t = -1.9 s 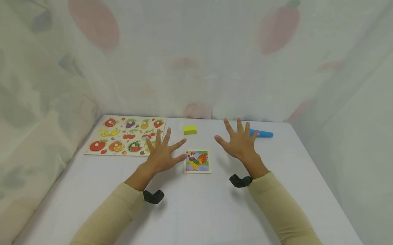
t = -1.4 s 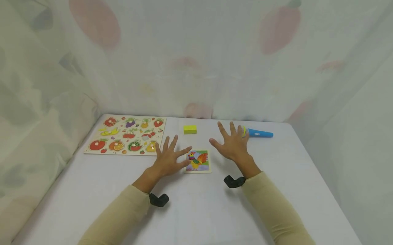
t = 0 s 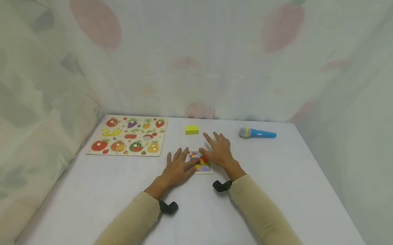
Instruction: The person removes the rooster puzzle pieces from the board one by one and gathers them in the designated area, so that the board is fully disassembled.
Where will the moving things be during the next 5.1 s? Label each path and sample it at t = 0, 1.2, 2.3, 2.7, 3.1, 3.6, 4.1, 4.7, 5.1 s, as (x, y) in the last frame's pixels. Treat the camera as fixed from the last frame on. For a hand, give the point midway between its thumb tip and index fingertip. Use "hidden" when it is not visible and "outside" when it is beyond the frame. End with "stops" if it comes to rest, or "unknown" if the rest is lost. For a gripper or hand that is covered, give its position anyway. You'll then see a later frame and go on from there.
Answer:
right hand: (198, 141) (187, 154) (186, 156) (186, 154) (189, 154) stops

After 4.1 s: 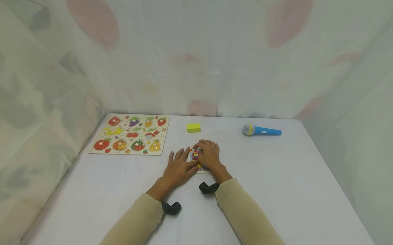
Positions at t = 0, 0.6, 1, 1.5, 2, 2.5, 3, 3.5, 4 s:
jigsaw piece with rooster head and red dot: (195, 153) (194, 154) (195, 153) (194, 154) (194, 153) (196, 150) (204, 146) (212, 145) (217, 145)
right hand: (193, 152) (191, 150) (190, 150) (190, 149) (190, 150) (193, 146) (202, 144) (210, 143) (215, 142)

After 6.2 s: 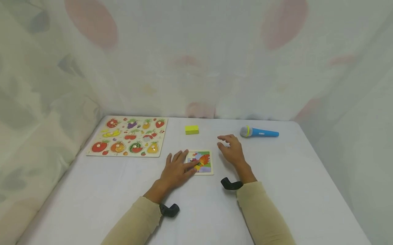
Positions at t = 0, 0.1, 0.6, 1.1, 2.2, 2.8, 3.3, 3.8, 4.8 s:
right hand: (214, 141) (211, 141) (195, 146) (190, 153) (192, 156) (193, 155) (192, 156) (192, 158) (195, 151)

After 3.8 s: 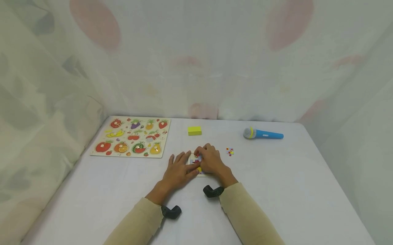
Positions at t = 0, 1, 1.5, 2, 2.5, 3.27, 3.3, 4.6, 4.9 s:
pale blue jigsaw piece with red tips: (200, 158) (201, 157) (203, 151) (210, 147) (223, 144) (244, 146) (244, 146) (247, 151) (247, 152)
right hand: (194, 159) (198, 153) (201, 148) (210, 145) (224, 142) (244, 144) (244, 144) (247, 146) (239, 142)

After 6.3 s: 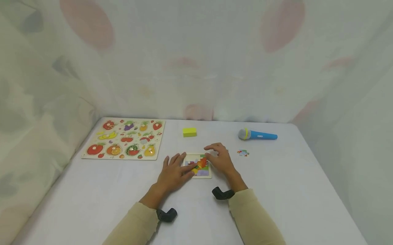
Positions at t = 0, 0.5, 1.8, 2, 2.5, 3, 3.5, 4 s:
green and orange jigsaw piece: (203, 159) (203, 159) (204, 159) (204, 158) (204, 157) (205, 156) (210, 151) (219, 148)
right hand: (201, 152) (198, 158) (196, 161) (197, 158) (200, 156) (201, 154) (207, 149) (217, 147)

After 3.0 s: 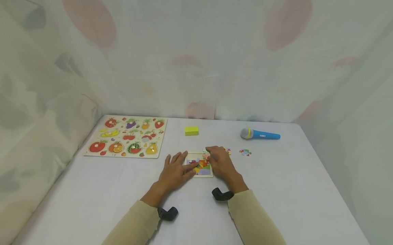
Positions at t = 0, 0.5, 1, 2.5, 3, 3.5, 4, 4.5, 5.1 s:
green and orange jigsaw piece: (206, 155) (212, 150) (221, 147) (266, 149) (265, 152) stops
right hand: (203, 153) (209, 148) (218, 147) (265, 149) (264, 151) (266, 148) (254, 143) (232, 143) (208, 145)

